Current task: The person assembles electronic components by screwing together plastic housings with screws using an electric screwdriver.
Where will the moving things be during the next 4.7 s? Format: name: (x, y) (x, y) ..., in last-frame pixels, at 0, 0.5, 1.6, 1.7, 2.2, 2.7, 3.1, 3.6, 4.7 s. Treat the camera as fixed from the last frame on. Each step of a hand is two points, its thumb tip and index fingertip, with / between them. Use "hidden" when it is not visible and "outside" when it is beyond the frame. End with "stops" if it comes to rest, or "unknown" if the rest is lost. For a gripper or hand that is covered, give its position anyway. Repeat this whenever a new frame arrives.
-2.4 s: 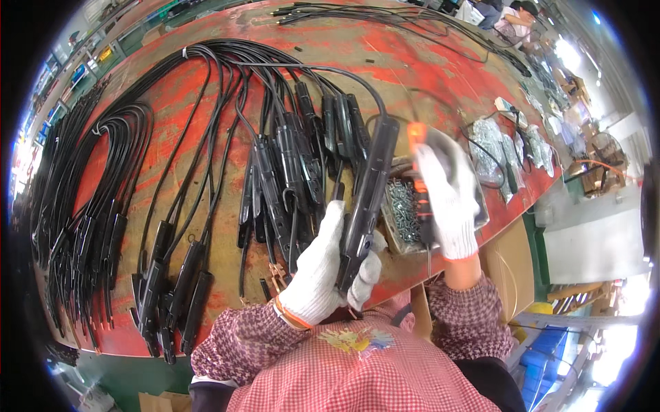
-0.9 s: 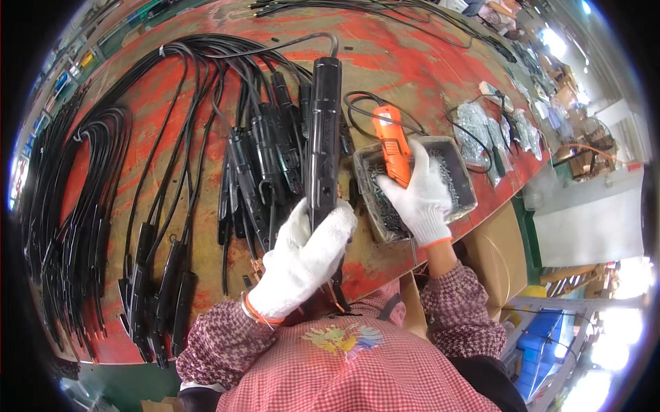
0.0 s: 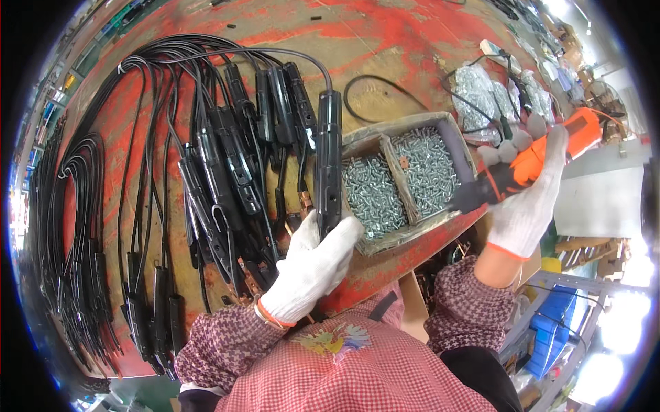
orange electric screwdriver: (531, 163) (516, 189) (498, 190) (498, 191) (506, 201) (498, 197) (552, 207) (535, 194) (551, 208)
black plastic electrode holder with cable: (328, 165) (330, 172) (337, 169) (337, 169) (339, 168) (341, 170) (326, 165) (279, 140) (334, 184)
left hand: (351, 218)/(346, 229) (357, 221)/(343, 240) (369, 229)/(358, 227) (370, 228)/(357, 225) (366, 229)/(362, 224) (364, 233)/(357, 222) (335, 213)/(341, 232) (252, 178)/(269, 173) (357, 232)/(334, 212)
right hand: (556, 138)/(539, 124) (512, 200)/(495, 135) (580, 191)/(517, 128) (577, 190)/(514, 131) (594, 219)/(530, 154) (558, 238)/(492, 131) (602, 229)/(555, 171) (541, 192)/(523, 170) (599, 221)/(550, 183)

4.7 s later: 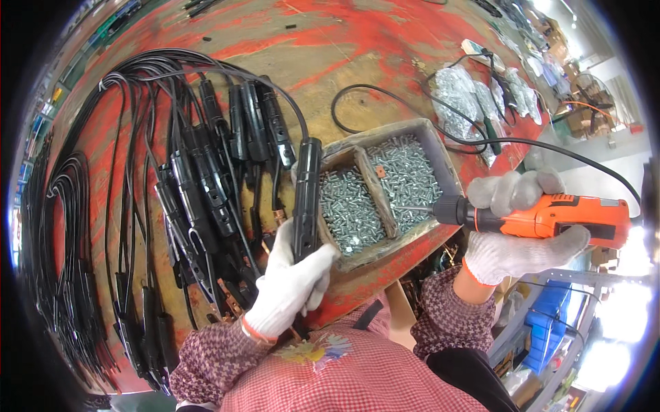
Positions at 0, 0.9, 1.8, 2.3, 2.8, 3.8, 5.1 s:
orange electric screwdriver: (534, 217) (475, 254) (476, 238) (463, 262) (458, 261) (489, 225) (315, 263)
black plastic electrode holder with cable: (306, 201) (310, 198) (311, 195) (310, 197) (310, 196) (309, 191) (112, 343)
left hand: (332, 250)/(310, 229) (344, 249)/(308, 223) (336, 236)/(316, 223) (339, 242)/(316, 219) (338, 239)/(318, 216) (335, 237)/(320, 216) (184, 238)/(180, 228)
right hand: (587, 229)/(532, 190) (570, 335)/(486, 182) (541, 281)/(505, 151) (561, 363)/(474, 199) (548, 349)/(460, 187) (516, 287)/(507, 187) (562, 285)/(286, 207)

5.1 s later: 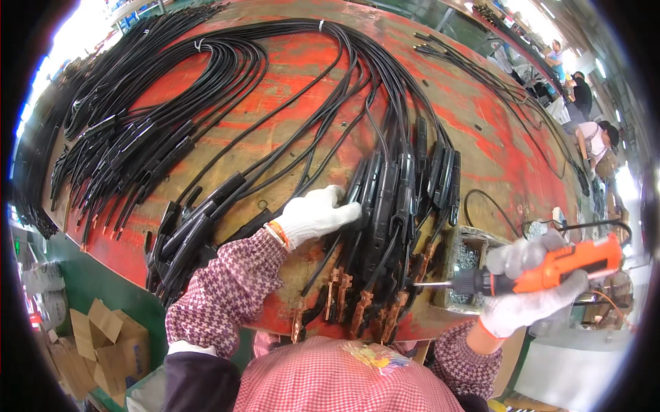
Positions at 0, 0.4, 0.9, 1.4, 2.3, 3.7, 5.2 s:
orange electric screwdriver: (541, 270) (495, 217) (422, 152) (476, 170) (493, 212) (548, 297) (547, 294)
black plastic electrode holder with cable: (356, 191) (318, 205) (337, 257) (424, 218) (421, 246) (449, 240) (451, 245)
left hand: (356, 207)/(334, 193) (314, 236)/(311, 239) (315, 242)/(316, 244) (371, 248)/(412, 278) (376, 227)/(422, 287) (451, 293)/(446, 285) (449, 292)/(442, 288)
right hand: (589, 275)/(546, 250) (459, 232)/(461, 216) (399, 203)/(387, 155) (444, 197)/(450, 144) (446, 233)/(466, 180) (553, 297)/(563, 294) (547, 319)/(555, 283)

